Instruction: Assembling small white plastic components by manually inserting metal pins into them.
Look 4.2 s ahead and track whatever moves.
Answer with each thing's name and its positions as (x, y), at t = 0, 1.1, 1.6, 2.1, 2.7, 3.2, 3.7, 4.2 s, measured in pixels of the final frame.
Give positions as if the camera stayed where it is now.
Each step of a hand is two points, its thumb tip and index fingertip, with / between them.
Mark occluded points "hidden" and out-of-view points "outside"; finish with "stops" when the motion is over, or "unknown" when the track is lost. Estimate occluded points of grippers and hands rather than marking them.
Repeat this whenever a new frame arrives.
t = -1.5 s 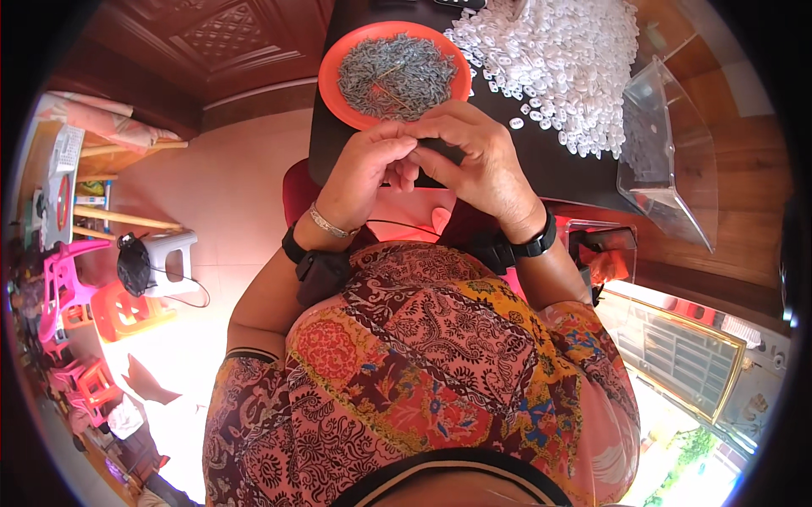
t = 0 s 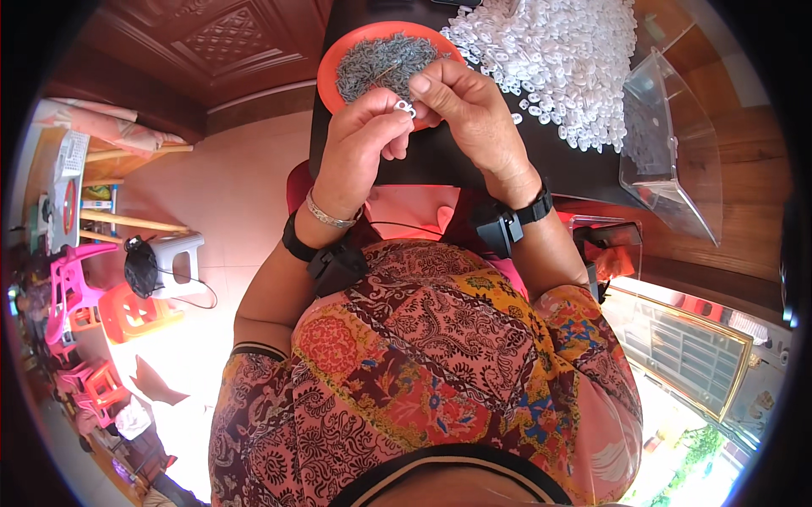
small white plastic piece: (405, 108) (405, 113) (394, 114) (384, 115) (415, 133) (400, 126) stops
small white plastic piece: (516, 118) (516, 118) (516, 118) (516, 118) (475, 108) (421, 115) (418, 110) (422, 107)
left hand: (400, 113)/(405, 130) (403, 120)/(406, 134) (401, 126)/(405, 138) (380, 119)/(382, 138) (411, 134)/(416, 152) (390, 125)/(410, 138) (398, 126)/(407, 142) (399, 128)/(407, 145)
right hand: (415, 80)/(413, 98) (414, 94)/(416, 109) (404, 106)/(408, 117) (519, 106)/(521, 98) (474, 104)/(465, 94) (431, 117)/(426, 109) (433, 110)/(424, 104) (433, 112)/(428, 103)

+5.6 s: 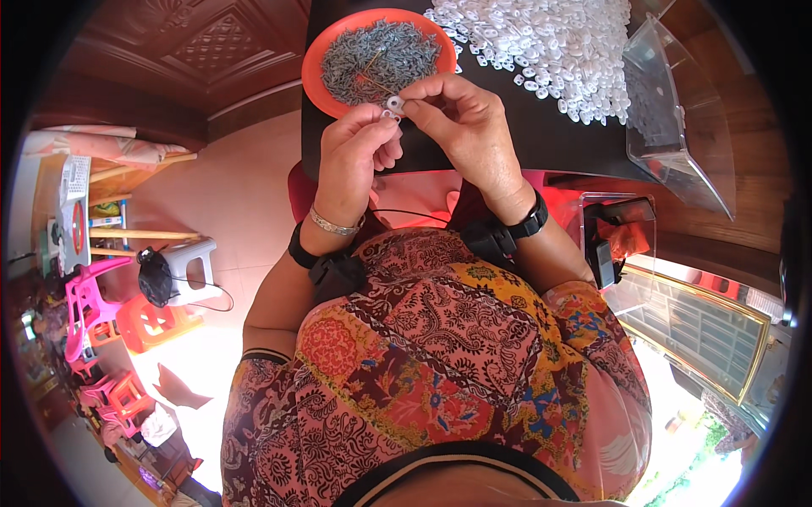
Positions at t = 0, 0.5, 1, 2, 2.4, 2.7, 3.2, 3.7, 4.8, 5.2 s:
small white plastic piece: hidden hidden hidden (466, 66) (466, 66) (463, 67) (459, 69) (397, 118) (346, 133) (345, 136)
left hand: (386, 119)/(396, 135) (386, 115)/(404, 127) (386, 105)/(408, 120) (378, 112)/(402, 121) (371, 111)/(396, 122) (368, 114)/(392, 124) (367, 115)/(390, 126) (404, 126)/(413, 142) (365, 137)/(371, 149) (367, 140)/(371, 154)
right hand: (411, 104)/(406, 98) (400, 129)/(404, 105) (400, 137)/(406, 108) (453, 103)/(456, 85) (646, 52)/(654, 46) (465, 70)/(468, 62) (466, 79)/(472, 79) (413, 127)/(419, 127) (480, 27)/(479, 29) (472, 28)/(473, 29)

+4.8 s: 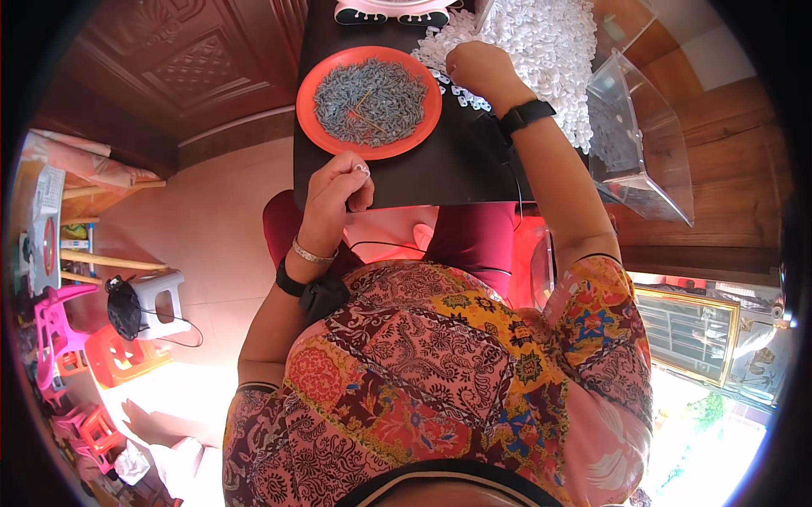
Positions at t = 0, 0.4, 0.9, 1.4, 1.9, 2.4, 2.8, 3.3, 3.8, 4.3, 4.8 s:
right hand: (460, 66)/(458, 68) (453, 67)/(453, 68) (449, 70)/(450, 67) (448, 72)/(449, 70) (463, 66)/(465, 60) (442, 86)/(436, 85) (373, 134)/(373, 144) (369, 140)/(372, 151) (370, 153)/(378, 159) (413, 99)/(415, 105) (467, 79)/(462, 76)

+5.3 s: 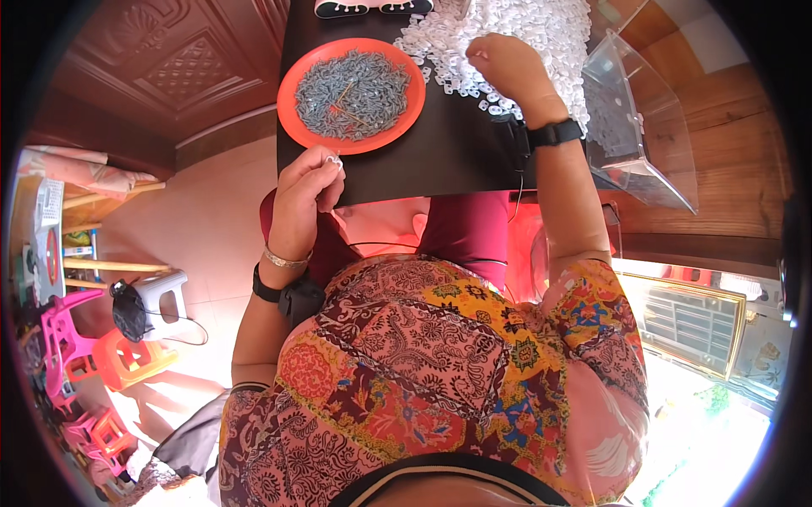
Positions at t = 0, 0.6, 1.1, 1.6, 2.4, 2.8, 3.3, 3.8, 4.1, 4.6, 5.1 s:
small white plastic piece: (335, 161) (355, 164) (353, 159) (338, 150) (347, 153) (353, 156) (358, 158) (363, 158) (365, 161) (361, 166) (368, 167)
small white plastic piece: hidden hidden (455, 72) (369, 156) (361, 132) (362, 134) (356, 150) (364, 149) (368, 153) (363, 158) (370, 164)
left hand: (332, 163)/(336, 180) (351, 166)/(356, 182) (348, 161)/(354, 175) (332, 151)/(347, 164) (346, 155)/(353, 170) (351, 158)/(356, 173) (353, 158)/(361, 174) (351, 151)/(368, 164) (350, 147)/(369, 156) (343, 152)/(367, 164) (346, 155)/(373, 170)
right hand: (472, 57)/(472, 54) (474, 81)/(466, 72) (457, 79)/(455, 70) (375, 161)/(358, 148) (370, 127)/(358, 125) (373, 130)/(359, 128) (369, 147)/(359, 142) (367, 171)/(364, 145) (370, 176)/(364, 147) (357, 175)/(360, 155) (372, 170)/(377, 155)

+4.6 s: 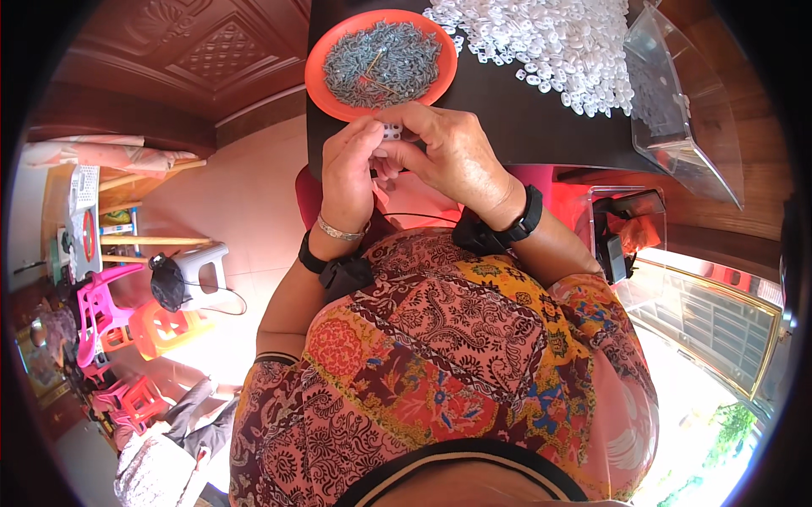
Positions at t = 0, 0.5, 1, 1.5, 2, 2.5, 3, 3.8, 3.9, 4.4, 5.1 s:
small white plastic piece: hidden hidden hidden hidden (474, 71) (436, 101) (397, 137) (399, 139) (396, 139) (378, 125) (343, 138)
left hand: (371, 122)/(398, 134) (374, 125)/(403, 140) (370, 119)/(394, 132) (374, 127)/(395, 140) (407, 120)/(430, 138) (404, 126)/(421, 133) (391, 135)/(398, 144) (391, 135)/(398, 144) (390, 135)/(396, 144) (372, 121)/(381, 134) (343, 140)/(350, 139)
right hand: (386, 145)/(388, 124) (400, 140)/(404, 124) (621, 35)/(623, 29) (502, 65)/(507, 63) (491, 75)/(487, 70) (428, 143)/(415, 124) (478, 29)/(475, 25) (417, 68)/(421, 61) (413, 63)/(422, 59) (396, 71)/(405, 68) (543, 52)/(542, 52)

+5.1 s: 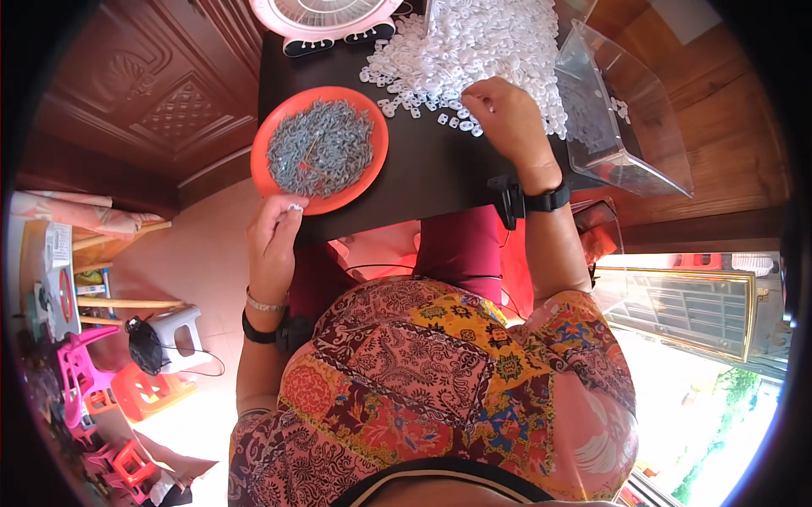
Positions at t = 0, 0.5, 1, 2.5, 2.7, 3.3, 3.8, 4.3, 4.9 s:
small white plastic piece: (294, 208) (291, 206) (305, 193) (330, 179) (328, 182) (323, 187) (325, 191) (326, 179) (331, 184)
small white plastic piece: hidden hidden hidden hidden hidden hidden (437, 85) (363, 136) (333, 171)
left hand: (294, 210)/(300, 208) (291, 208)/(299, 209) (303, 195)/(308, 195) (329, 184)/(328, 190) (334, 192)/(327, 196) (320, 190)/(323, 201) (320, 192)/(324, 204) (322, 183)/(324, 197) (329, 187)/(329, 203)
right hand: (470, 98)/(471, 98) (354, 169)/(362, 163) (359, 159)/(363, 152) (341, 175)/(342, 169) (337, 183)/(347, 179) (438, 89)/(442, 86) (437, 86)/(439, 79) (372, 131)/(363, 126) (344, 170)/(336, 162)

